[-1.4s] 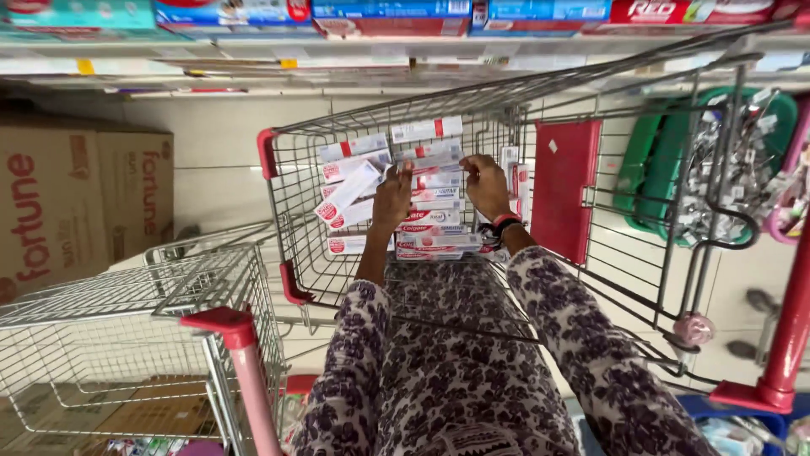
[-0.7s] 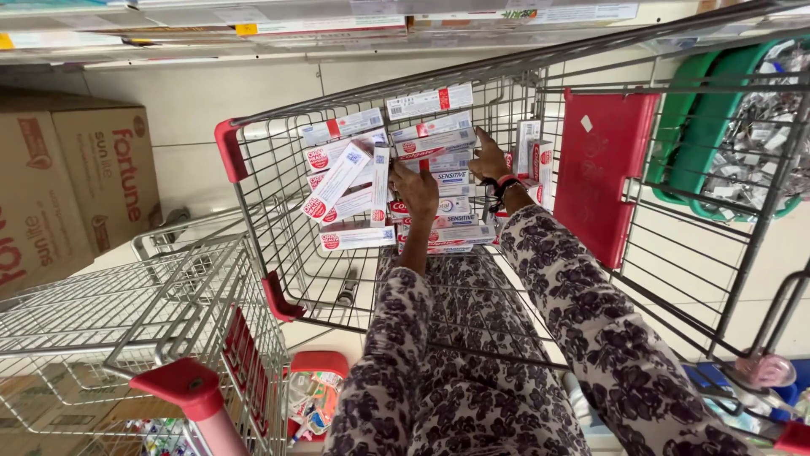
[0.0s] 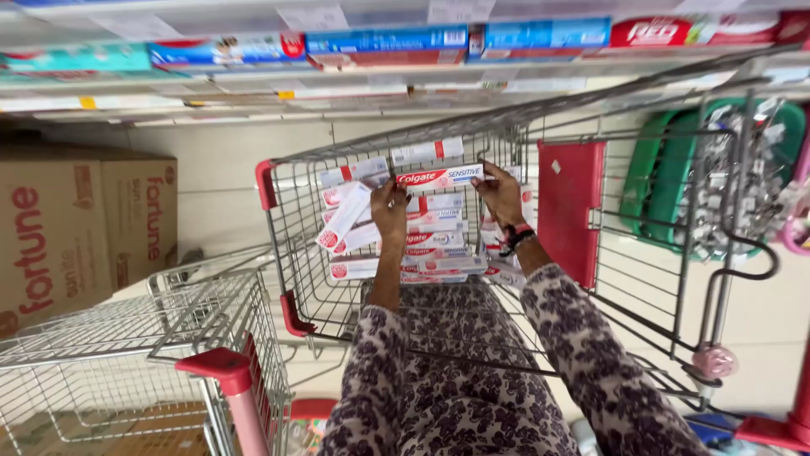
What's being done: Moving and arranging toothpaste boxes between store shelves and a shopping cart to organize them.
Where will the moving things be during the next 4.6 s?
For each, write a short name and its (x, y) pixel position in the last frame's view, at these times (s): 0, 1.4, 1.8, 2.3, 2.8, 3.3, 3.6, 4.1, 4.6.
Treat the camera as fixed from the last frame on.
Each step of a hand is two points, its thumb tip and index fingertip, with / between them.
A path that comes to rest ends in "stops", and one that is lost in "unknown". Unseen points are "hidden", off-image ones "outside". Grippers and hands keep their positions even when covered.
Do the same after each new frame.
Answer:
white Colgate Sensitive toothpaste box: (434, 218) (434, 218) (434, 218) (434, 218) (434, 218) (434, 218) (434, 218) (434, 218) (446, 232)

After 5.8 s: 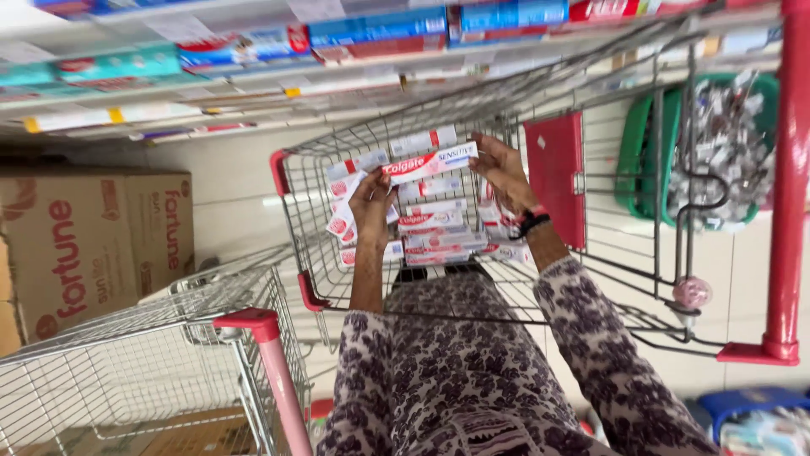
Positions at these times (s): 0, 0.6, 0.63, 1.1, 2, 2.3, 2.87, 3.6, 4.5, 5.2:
white Colgate Sensitive toothpaste box: (429, 163) outside outside hidden hidden hidden hidden hidden hidden hidden
left hand: (384, 180)/(380, 171) (247, 62)/(220, 7) (228, 43)/outside unknown
right hand: (470, 160)/(474, 133) (460, 29)/outside (455, 10)/outside unknown

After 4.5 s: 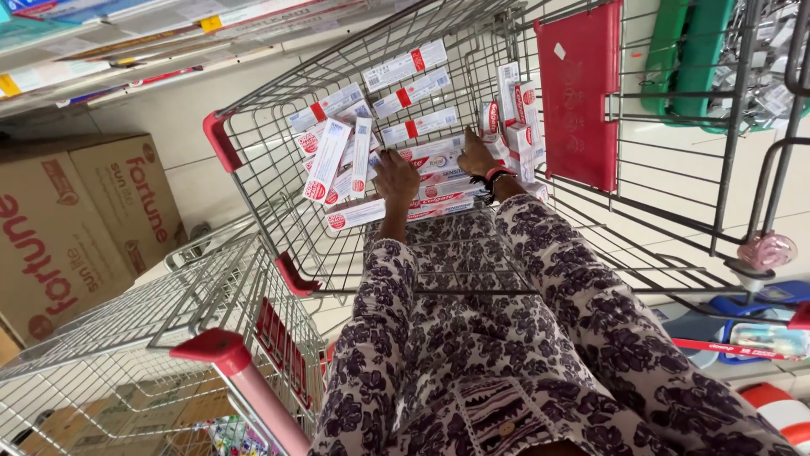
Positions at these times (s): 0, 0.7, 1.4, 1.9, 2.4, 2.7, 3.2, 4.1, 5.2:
white Colgate Sensitive toothpaste box: (430, 148) (428, 130) (357, 34) hidden hidden hidden hidden hidden hidden
left hand: (409, 160)/(392, 155) (396, 144)/(387, 150) (269, 61)/(252, 41) unknown
right hand: (460, 156)/(469, 125) (458, 132)/(463, 112) (464, 15)/outside unknown

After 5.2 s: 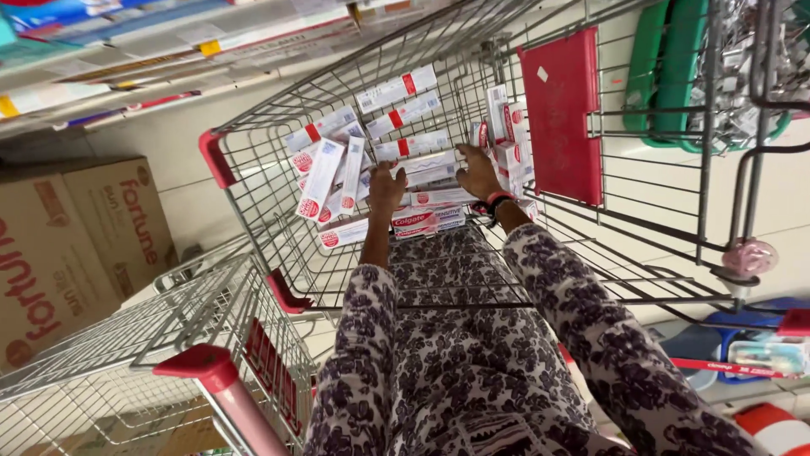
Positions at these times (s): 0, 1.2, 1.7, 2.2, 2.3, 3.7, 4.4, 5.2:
white Colgate Sensitive toothpaste box: (413, 146) (426, 143) (375, 87) hidden hidden hidden hidden hidden
left hand: (402, 170)/(392, 162) (386, 161)/(379, 152) (324, 129)/(300, 102) unknown
right hand: (459, 171)/(457, 144) (458, 116)/(456, 124) (439, 80)/(435, 60) unknown

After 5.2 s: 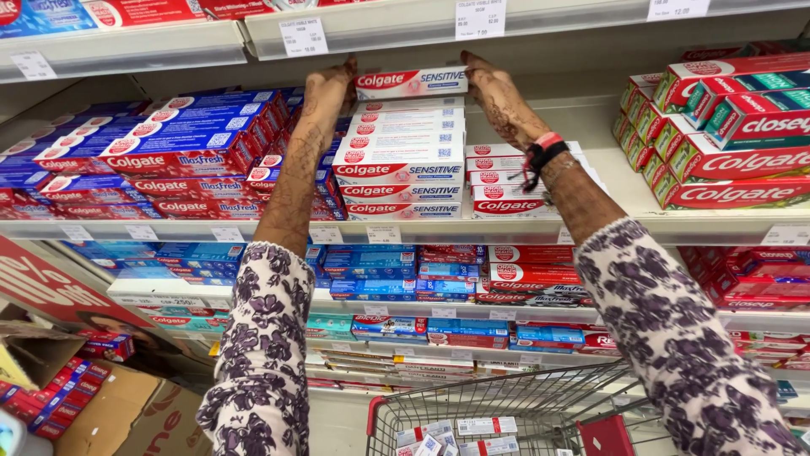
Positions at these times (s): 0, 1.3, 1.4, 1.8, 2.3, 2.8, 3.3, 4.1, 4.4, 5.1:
white Colgate Sensitive toothpaste box: (411, 84) (401, 146) (401, 146) (409, 158) stops
white Colgate Sensitive toothpaste box: (489, 446) (489, 446) (489, 446) (489, 446) (489, 446) (489, 446) (507, 430) (513, 437) (510, 431) (488, 304)
left hand: (350, 71)/(346, 82) (334, 138)/(334, 130) (334, 138)/(333, 129) (335, 170)/(326, 145) (448, 373)/(438, 359) outside/(491, 453) outside/(476, 428) outside/(481, 423) (492, 447)/(477, 423) (452, 315)/(410, 281)
right hand: (469, 69)/(460, 58) (465, 151)/(470, 109) (465, 153)/(474, 107) (477, 190)/(490, 136) (542, 392)/(531, 375) outside outside/(536, 425) (538, 439)/(534, 445) (545, 420)/(544, 450) (552, 327)/(561, 276)

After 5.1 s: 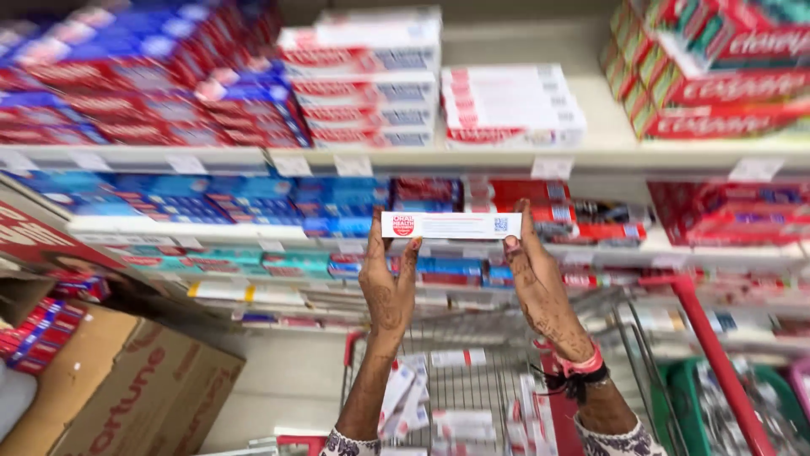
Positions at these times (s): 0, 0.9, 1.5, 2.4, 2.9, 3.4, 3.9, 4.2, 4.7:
white Colgate Sensitive toothpaste box: (451, 225) outside (381, 16) hidden hidden hidden hidden hidden hidden
white Colgate Sensitive toothpaste box: (457, 358) (457, 358) (457, 358) (457, 358) (457, 358) (457, 358) (466, 342) stops
left hand: (418, 241)/(376, 208) outside outside/(299, 4) (319, 71)/(320, 71) (421, 306)/(416, 300) (456, 367)/(448, 371) (441, 365)/(435, 336) (447, 362)/(438, 341) (443, 357)/(438, 356)
right hand: (514, 249)/(528, 201) outside outside/(445, 0) (481, 88)/(482, 66) (512, 302)/(503, 290) (506, 357)/(502, 351) (490, 363)/(499, 336) (492, 365)/(496, 340) (490, 328)/(491, 327)

